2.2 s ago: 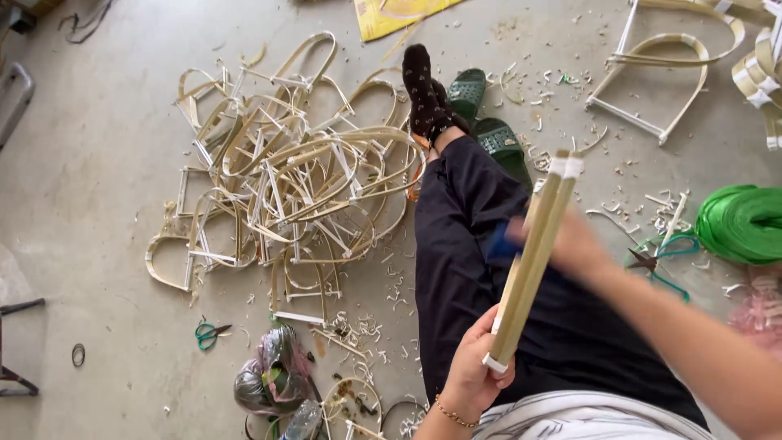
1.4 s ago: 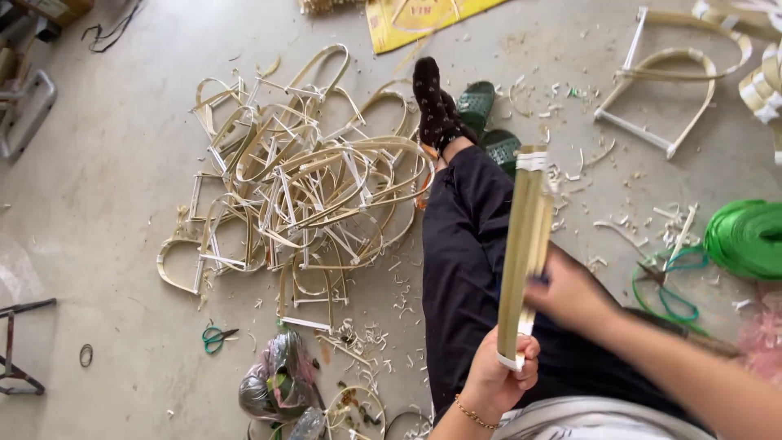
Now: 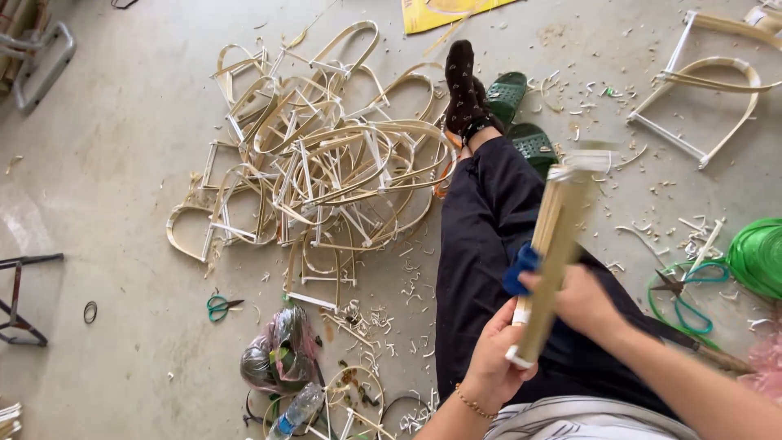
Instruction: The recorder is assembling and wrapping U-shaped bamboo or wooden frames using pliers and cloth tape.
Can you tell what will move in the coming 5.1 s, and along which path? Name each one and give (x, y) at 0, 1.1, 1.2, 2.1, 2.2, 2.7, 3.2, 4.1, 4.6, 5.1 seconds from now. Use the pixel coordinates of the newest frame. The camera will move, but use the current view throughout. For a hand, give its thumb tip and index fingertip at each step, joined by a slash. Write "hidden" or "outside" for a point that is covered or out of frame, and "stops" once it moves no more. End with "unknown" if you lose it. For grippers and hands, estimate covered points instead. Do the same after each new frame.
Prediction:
U-shaped bamboo frame with white crossbar: (556, 254) (530, 266) (499, 240) (512, 298) (505, 320) (535, 338) (468, 321) (434, 227) (382, 160) (382, 160)
U-shaped bamboo frame with white crossbar: (696, 110) (696, 110) (696, 110) (696, 110) (696, 110) (696, 110) (696, 110) (696, 110) (696, 110) (607, 143)
blue cloth: (523, 271) (581, 266) (576, 262) (549, 261) (553, 281) (565, 285) outside outside stops
left hand: (531, 328)/(536, 294) (520, 329)/(533, 304) (517, 322)/(528, 292) (528, 324)/(538, 300) (526, 324)/(535, 304) (527, 316)/(536, 293) (492, 338)/(502, 306) (427, 263)/(431, 254) (479, 293)/(456, 258) (474, 288)/(452, 270)
right hand: (537, 264)/(539, 259) (569, 276)/(567, 267) (576, 267)/(573, 256) (544, 256)/(547, 253) (539, 265)/(534, 256) (582, 263)/(568, 257) outside (582, 252)/(570, 238) (655, 200)/(679, 183) (596, 234)/(598, 238)

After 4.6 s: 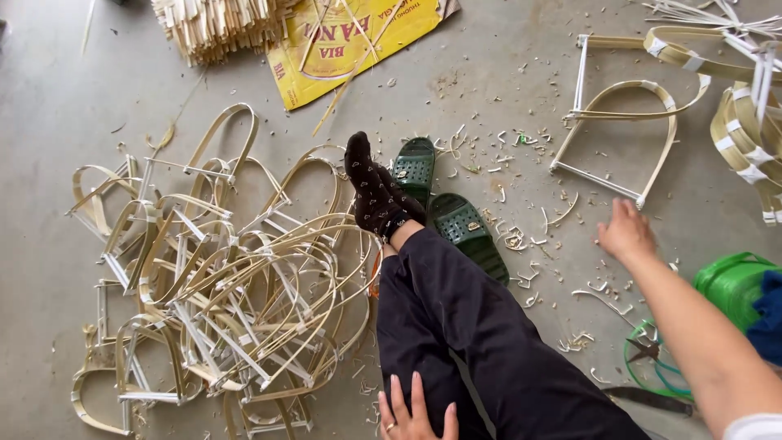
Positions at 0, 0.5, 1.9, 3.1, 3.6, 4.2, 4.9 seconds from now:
U-shaped bamboo frame with white crossbar: (617, 141) (539, 228) outside outside outside outside outside
blue cloth: (769, 318) (769, 318) (769, 318) (769, 318) (769, 318) (761, 293) outside
left hand: (451, 407)/(414, 372) (444, 397)/(414, 378) outside/(449, 439) outside outside outside outside
right hand: (597, 223)/(614, 199) (553, 291)/(555, 292) outside outside/(602, 397) (607, 429)/(576, 400) (767, 295)/outside (731, 377)/(716, 367)

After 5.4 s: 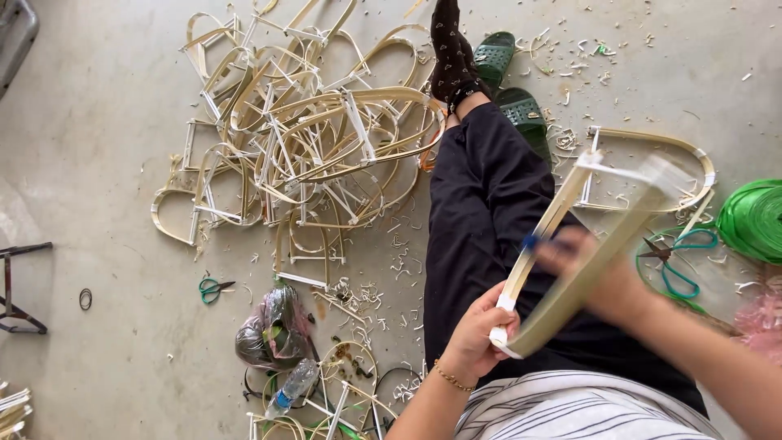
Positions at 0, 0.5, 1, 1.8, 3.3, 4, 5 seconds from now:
U-shaped bamboo frame with white crossbar: (580, 251) (529, 236) (538, 244) (543, 227) (538, 237) (564, 236) (522, 305)
blue cloth: (533, 244) (546, 260) (596, 187) (553, 223) (559, 247) (531, 252) (523, 270)
left hand: (515, 311)/(525, 286) (517, 306)/(525, 289) (514, 324)/(529, 302) (535, 323)/(555, 290) (525, 310)/(543, 272) (515, 303)/(527, 271) (520, 303)/(531, 282)
right hand: (563, 268)/(535, 246) (547, 289)/(521, 279) (599, 204)/(572, 186) (555, 259)/(551, 234) (546, 261)/(548, 236) (552, 286)/(525, 268) (550, 286)/(536, 266)

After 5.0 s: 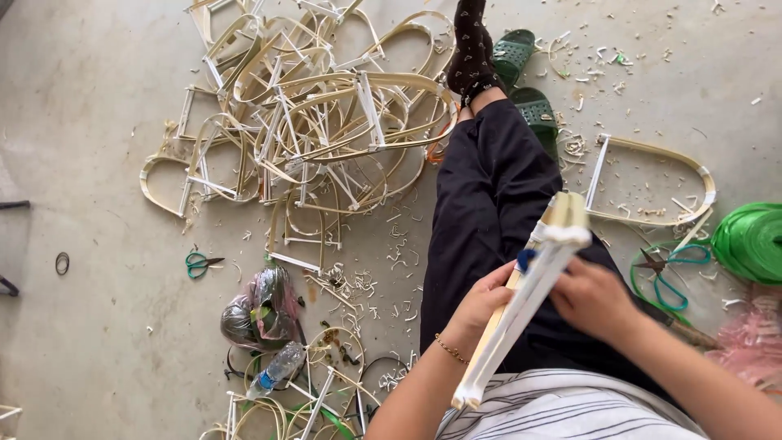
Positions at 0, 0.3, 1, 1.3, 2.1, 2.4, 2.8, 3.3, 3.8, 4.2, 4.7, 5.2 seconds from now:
U-shaped bamboo frame with white crossbar: (523, 293) (494, 287) (527, 267) (531, 245) (506, 303) (504, 329) (502, 329) (514, 287) (400, 260) (432, 264) (441, 279) (471, 314)
blue cloth: (527, 259) (530, 279) (778, 253) stops
red-handled cutting pliers: hidden hidden hidden hidden hidden hidden hidden hidden (632, 295) (632, 295) (632, 295) (613, 290)
left hand: (522, 291)/(534, 272) (502, 279)/(502, 287) (514, 331)/(541, 340) (464, 257)/(455, 218) (515, 280)/(525, 266) (560, 332)/(554, 334) (572, 346)/(562, 334) (539, 285)/(545, 243) (446, 238)/(457, 235) (471, 250)/(481, 249) (502, 258)/(509, 259) (522, 269)/(529, 249)
right hand: (552, 277)/(541, 256) (557, 288)/(547, 267) (570, 244)/(577, 198) (584, 245)/(574, 256) (637, 291)/(622, 277) (594, 340)/(592, 361) (579, 342)/(564, 354) (635, 303)/(643, 291) (640, 321)/(645, 319) (615, 359)/(630, 339) (602, 351)/(613, 322) (621, 345)/(605, 302)

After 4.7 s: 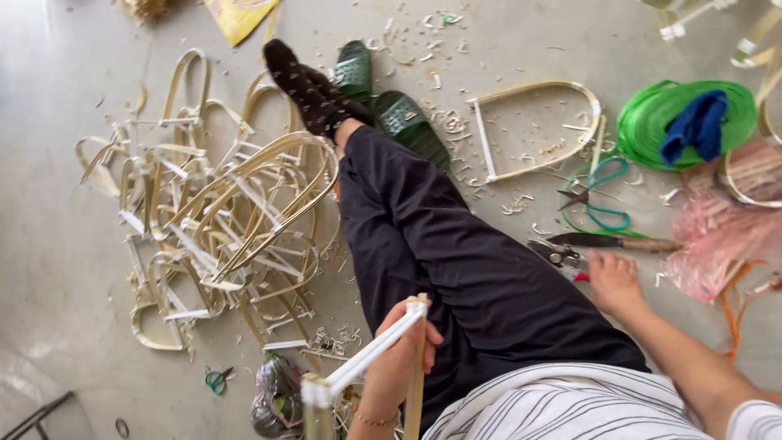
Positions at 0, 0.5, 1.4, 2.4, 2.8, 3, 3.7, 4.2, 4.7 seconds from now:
U-shaped bamboo frame with white crossbar: (367, 373) (417, 389) (453, 395) (446, 402) (458, 411) (462, 402) (455, 408) (478, 395) (483, 382)
red-handled cutting pliers: (567, 259) (549, 263) (511, 306) (468, 271) (526, 310) (531, 295) (532, 300) (528, 317) (520, 280)
left hand: (416, 313)/(428, 302) (431, 327)/(429, 300) (438, 325)/(450, 315) (440, 335)/(450, 308) (439, 352)/(451, 334) (437, 334)/(450, 318) (418, 348)/(421, 322) (432, 343)/(437, 327) (441, 322)/(447, 310)
right hand: (596, 282)/(593, 248) (580, 318)/(551, 273) (535, 339)/(505, 301) (489, 330)/(460, 286) (551, 358)/(519, 318) (561, 347)/(530, 308) (569, 365)/(525, 308) (566, 371)/(510, 307) (541, 320)/(528, 293)

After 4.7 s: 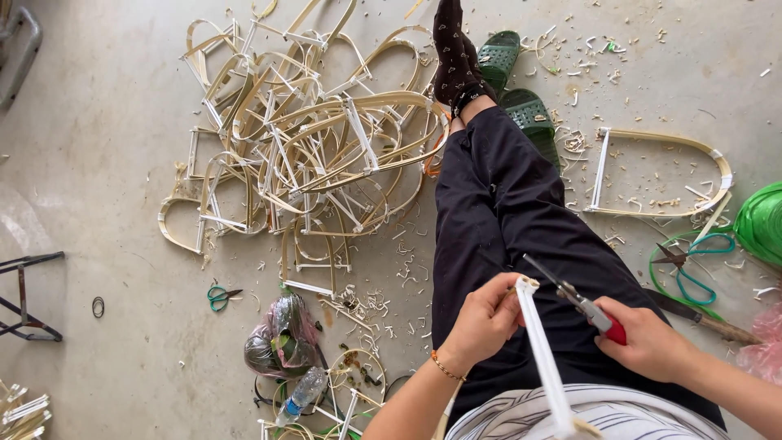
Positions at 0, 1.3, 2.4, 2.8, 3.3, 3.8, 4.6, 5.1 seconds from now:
U-shaped bamboo frame with white crossbar: (525, 373) (403, 237) stops
U-shaped bamboo frame with white crossbar: (662, 172) (615, 181) (580, 317) (696, 304) (700, 297) (570, 221) (570, 212) (583, 258)
blue cloth: outside outside outside outside outside outside (510, 265) (535, 197)
red-handled cutting pliers: (583, 304) (641, 288) stops
left hand: (522, 297)/(531, 289) (480, 252)/(457, 223) (552, 279)/(565, 259) (534, 340)/(528, 296) (526, 343)/(524, 298) (471, 257)/(459, 233) (516, 283)/(519, 272) (530, 310)/(539, 288)
right hand: (597, 345)/(590, 317) (632, 183)/(638, 170) (676, 388)/(638, 309) (698, 242)/(699, 205) (678, 250)/(674, 215) (664, 238)/(658, 223) (513, 261)/(525, 250) (548, 192)/(590, 161)

